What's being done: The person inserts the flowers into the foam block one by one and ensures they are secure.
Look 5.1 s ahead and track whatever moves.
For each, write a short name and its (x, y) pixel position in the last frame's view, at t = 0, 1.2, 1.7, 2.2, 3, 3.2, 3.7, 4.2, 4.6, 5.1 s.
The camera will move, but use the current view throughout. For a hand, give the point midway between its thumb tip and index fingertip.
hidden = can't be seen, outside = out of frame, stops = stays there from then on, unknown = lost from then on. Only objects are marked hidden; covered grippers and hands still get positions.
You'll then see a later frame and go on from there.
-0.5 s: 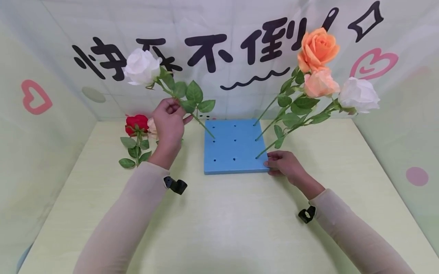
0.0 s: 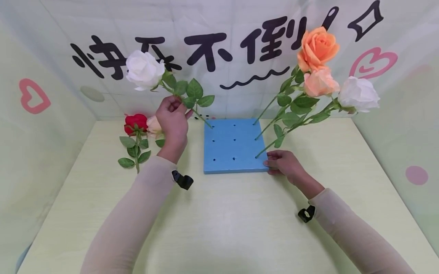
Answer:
white rose with leafy stem: (171, 91) (192, 92) (194, 92) (197, 91) (190, 92) stops
left hand: (179, 100) (192, 103) (195, 103) (197, 103) (190, 103) (187, 102) (172, 111) (160, 126) (153, 133) (157, 141)

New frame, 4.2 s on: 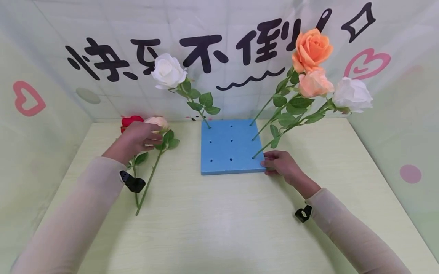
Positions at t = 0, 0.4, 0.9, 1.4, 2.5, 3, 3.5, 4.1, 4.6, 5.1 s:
pale pink rose with leafy stem: (161, 150) (161, 150) (161, 150) (163, 151) (163, 150) (164, 138) (155, 125) (145, 106) (139, 104) (139, 108)
left hand: (157, 127) (149, 134) (153, 142) (159, 152) (158, 153) (160, 138) (154, 126) (152, 115) (148, 112) (156, 113)

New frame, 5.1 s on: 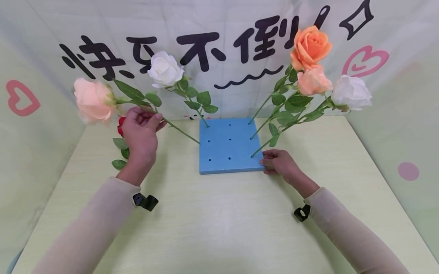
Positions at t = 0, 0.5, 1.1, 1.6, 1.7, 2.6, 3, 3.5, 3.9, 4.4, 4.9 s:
pale pink rose with leafy stem: (134, 105) (149, 109) (157, 108) (158, 109) (160, 108) (174, 105) (176, 102) (168, 104) stops
left hand: (153, 112) (165, 116) (170, 113) (172, 114) (173, 114) (184, 112) (185, 110) (178, 111) (179, 113) (163, 119) (141, 127)

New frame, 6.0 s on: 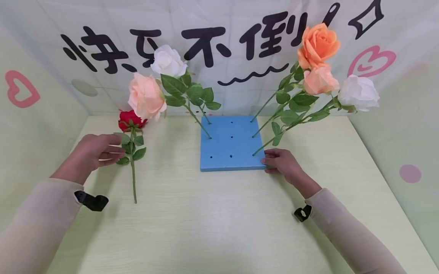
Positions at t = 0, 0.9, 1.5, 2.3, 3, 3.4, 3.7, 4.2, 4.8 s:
red rose with leafy stem: (132, 142) (133, 143) (132, 143) (130, 140) (126, 128) (119, 121) (117, 117) (114, 119) (116, 134)
left hand: (118, 138) (128, 148) (127, 151) (125, 149) (124, 136) (122, 130) (125, 127) (134, 120) (140, 130)

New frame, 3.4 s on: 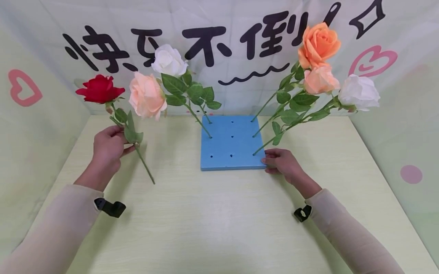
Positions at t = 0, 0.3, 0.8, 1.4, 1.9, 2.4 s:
red rose with leafy stem: (120, 120) (118, 116) (115, 117) (116, 133) (130, 146) (152, 141)
left hand: (123, 129) (126, 126) (134, 119) (140, 129) (152, 141) (167, 140)

